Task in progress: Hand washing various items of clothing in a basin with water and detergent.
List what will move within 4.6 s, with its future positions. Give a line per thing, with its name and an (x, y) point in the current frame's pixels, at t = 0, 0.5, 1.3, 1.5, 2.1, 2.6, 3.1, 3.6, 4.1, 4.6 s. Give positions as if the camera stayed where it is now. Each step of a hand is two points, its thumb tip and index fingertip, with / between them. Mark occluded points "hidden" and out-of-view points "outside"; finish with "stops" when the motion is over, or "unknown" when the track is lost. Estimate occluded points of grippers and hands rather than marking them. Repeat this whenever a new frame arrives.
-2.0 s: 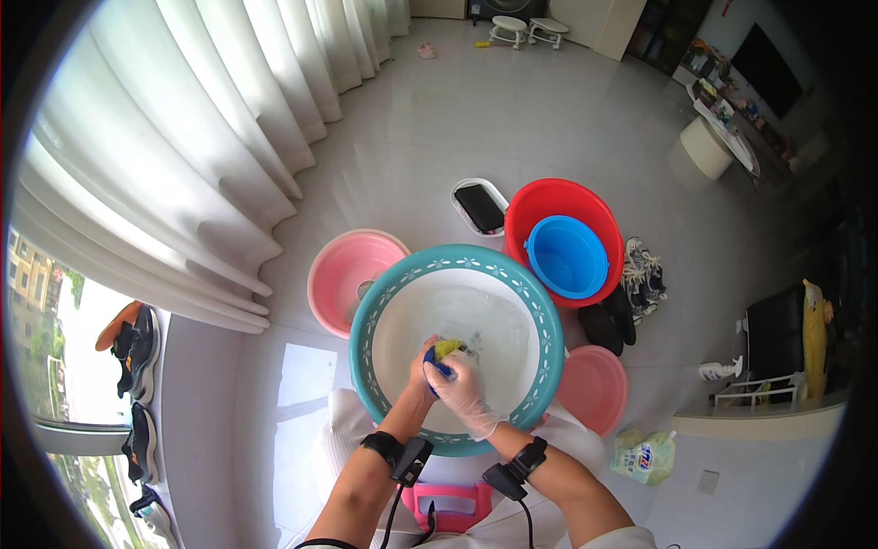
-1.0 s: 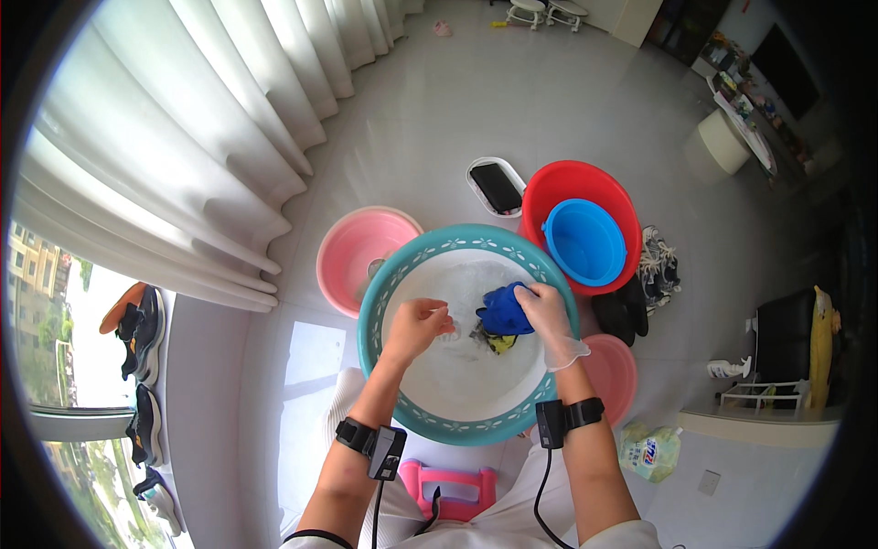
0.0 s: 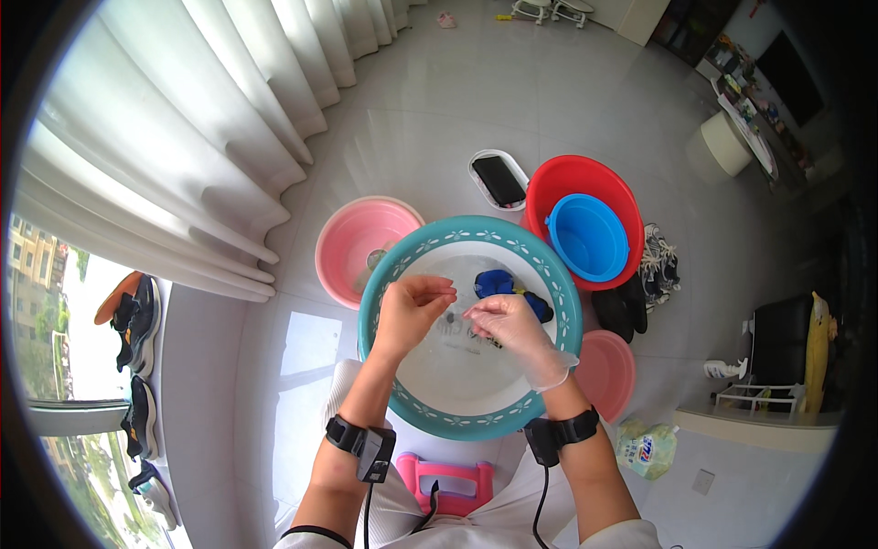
left hand: (446, 290)/(449, 281) (473, 305)/(477, 301) (477, 306)/(481, 298) (470, 309)/(472, 302) (471, 303)/(474, 296) (479, 308)/(478, 305) (475, 312)/(475, 308) (484, 317)/(488, 298) (482, 331)/(486, 302) (479, 333)/(484, 302)
right hand: (471, 313)/(465, 311) (472, 311)/(469, 313) (481, 314)/(477, 313) (494, 301)/(489, 298) (508, 294)/(501, 292) (498, 307)/(500, 303) (489, 310)/(494, 308) (557, 293)/(557, 290) (588, 285)/(585, 288) (571, 302)/(574, 299)

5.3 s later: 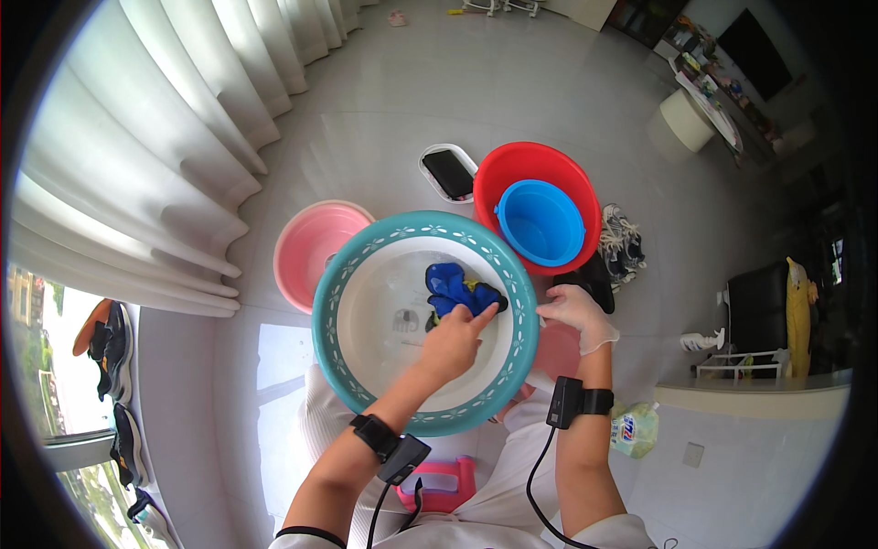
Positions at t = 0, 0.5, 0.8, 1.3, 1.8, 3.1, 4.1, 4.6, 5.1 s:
blue and black fabric face mask: (457, 290) (457, 290) (457, 290) (457, 290) (467, 297) (461, 324) (412, 321) (436, 307) (438, 294)
yellow fabric face mask with black trim: (438, 318) (438, 318) (438, 318) (438, 318) (457, 334) (428, 279) (409, 289) stops
left hand: (477, 341)/(495, 302) (509, 345)/(530, 305) (502, 349)/(517, 303) (417, 328)/(395, 304) (459, 300)/(457, 299) (384, 292)/(381, 285) (404, 302)/(422, 301) (400, 287)/(388, 299) (378, 272)/(377, 273)
right hand: (539, 308)/(549, 290) (556, 297)/(564, 281) (587, 272)/(588, 266) (516, 286)/(516, 267) (496, 300)/(496, 277) (463, 279)/(462, 258) (405, 313)/(409, 306) (468, 281)/(467, 264) (471, 275)/(472, 282)

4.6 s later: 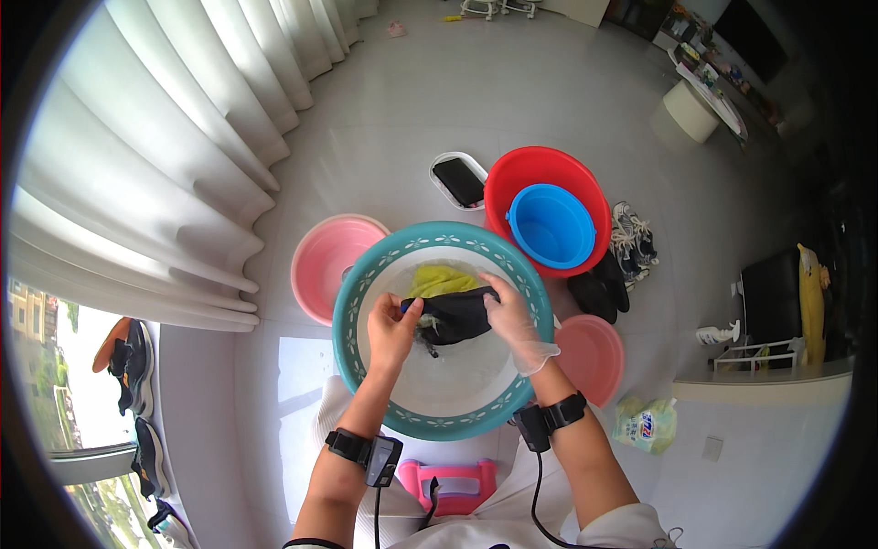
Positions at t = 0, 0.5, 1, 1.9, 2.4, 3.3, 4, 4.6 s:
blue and black fabric face mask: (454, 314) (454, 302) (458, 317) (467, 318) (434, 344) (435, 355) (435, 359) (448, 340)
left hand: (418, 296)/(406, 309) (396, 284)/(395, 284) (482, 334)/(471, 308) (450, 306)/(456, 299) (438, 318)/(447, 319) (425, 303)/(434, 315) (427, 317)/(437, 323) (410, 347)/(405, 306)
right hand: (484, 287)/(482, 271) (486, 282)/(488, 288) (471, 293)/(463, 277) (495, 295)/(481, 288) (415, 359)/(434, 367) (412, 363)/(423, 365) (415, 361)/(432, 366) (492, 316)/(491, 306)

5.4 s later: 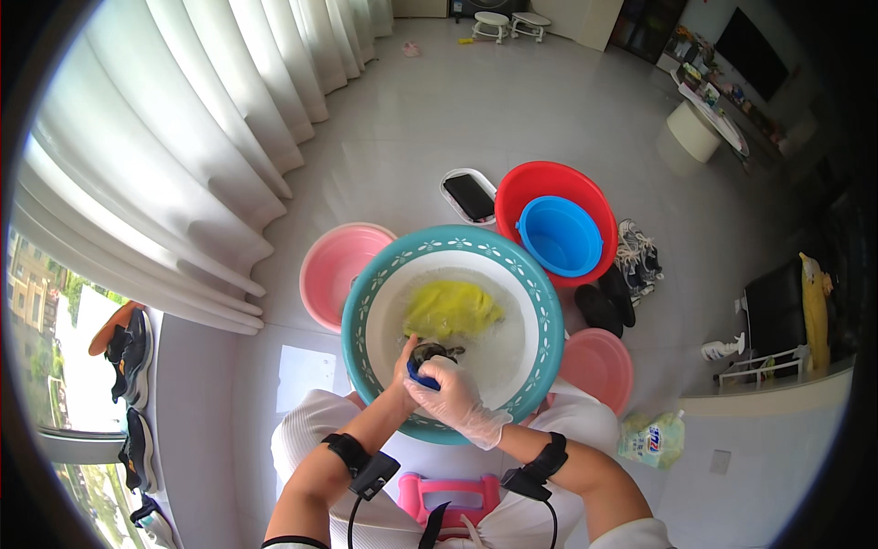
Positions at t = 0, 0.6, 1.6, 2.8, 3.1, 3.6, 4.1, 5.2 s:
blue and black fabric face mask: (427, 366) (458, 366) (451, 369) (440, 361) (422, 369) (450, 378) (450, 349) (453, 320)
left hand: (412, 331)/(436, 340) (431, 355)/(435, 350) (426, 342)/(433, 342) (423, 343)/(417, 341) (404, 336)/(424, 343) (438, 346)/(455, 353) (441, 351)/(449, 325) (372, 311)/(380, 283)
right hand: (410, 378)/(422, 376) (478, 347)/(488, 338) (466, 349)/(477, 346) (447, 365)/(463, 353) (410, 371)/(418, 371) (442, 334)/(453, 341) (461, 335)/(457, 312) (517, 280)/(512, 286)

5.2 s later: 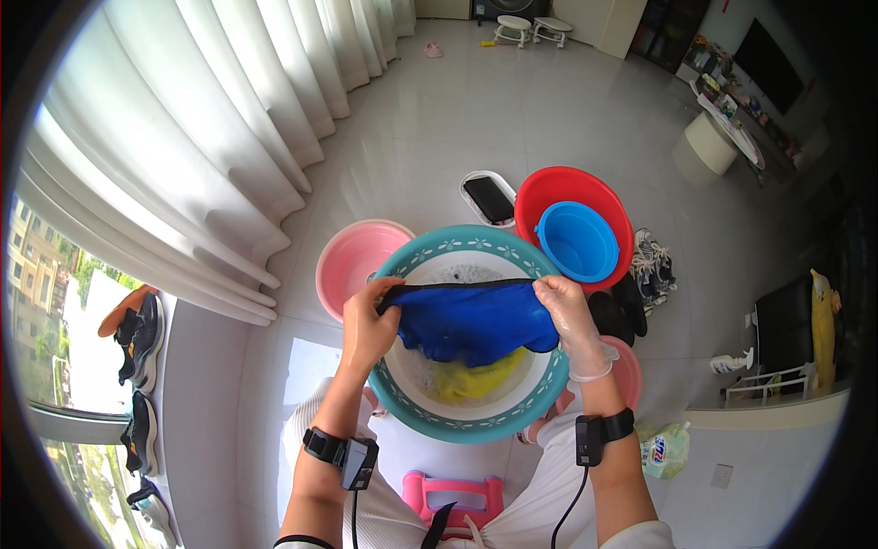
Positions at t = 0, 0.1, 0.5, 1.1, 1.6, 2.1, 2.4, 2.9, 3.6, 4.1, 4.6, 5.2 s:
blue and black fabric face mask: (469, 318) (467, 315) (456, 334) (454, 339) (444, 349) (466, 366) (450, 334) (435, 344) (454, 344) (434, 346) (436, 346) (467, 335)
left hand: (389, 306)/(398, 279) (387, 298)/(395, 271) (404, 330)/(421, 309) (435, 355)/(438, 333) (436, 306)/(458, 319) (464, 335)/(478, 345) (432, 315)/(424, 311) (421, 306)/(443, 312) (435, 317)/(448, 326) (421, 319)/(439, 325) (450, 329)/(461, 338) (442, 320)/(451, 326)
right hand: (534, 281)/(529, 287) (535, 278)/(530, 283) (486, 323)/(485, 303) (468, 337)/(466, 316) (429, 369)/(431, 361) (465, 325)/(472, 330) (471, 329)/(476, 313) (438, 358)/(435, 343) (462, 327)/(470, 323) (437, 349)/(431, 340) (439, 350)/(452, 355) (463, 333)/(471, 324)

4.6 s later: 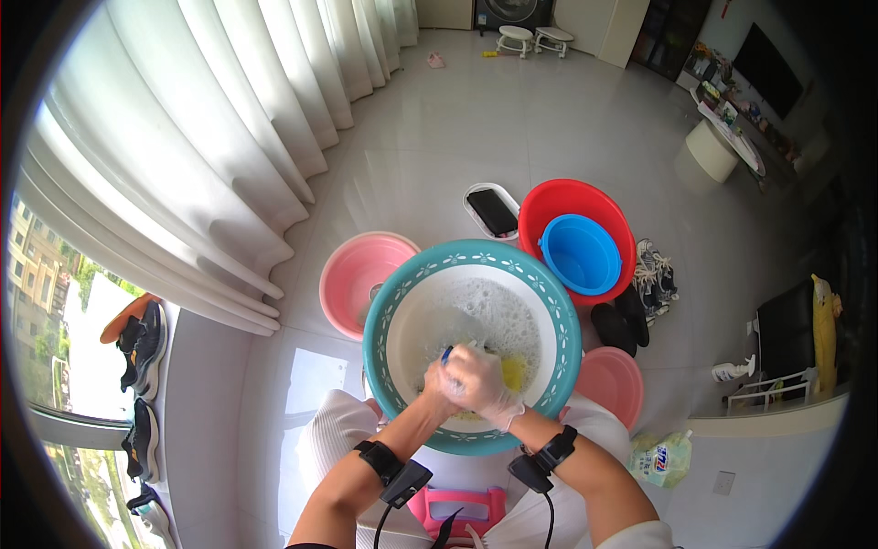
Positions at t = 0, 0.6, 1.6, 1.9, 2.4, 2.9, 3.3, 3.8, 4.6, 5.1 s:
blue and black fabric face mask: (447, 358) (477, 348) (475, 330) (474, 334) (448, 362) (480, 327) (455, 352) (485, 345) (455, 359) (490, 333)
left hand: (462, 342)/(472, 351) (453, 333)/(462, 339) (450, 322)/(438, 317) (449, 320)/(447, 319) (440, 324)/(460, 339) (459, 317)/(457, 313) (450, 313)/(459, 323) (471, 320)/(483, 326) (458, 323)/(473, 334) (470, 327)/(475, 328)
right hand: (451, 363)/(463, 368) (474, 346)/(482, 337) (498, 329)/(510, 315) (462, 345)/(469, 336) (434, 365)/(452, 364) (497, 332)/(512, 317) (447, 362)/(458, 360) (487, 321)/(496, 319) (444, 362)/(454, 366) (502, 316)/(513, 303)

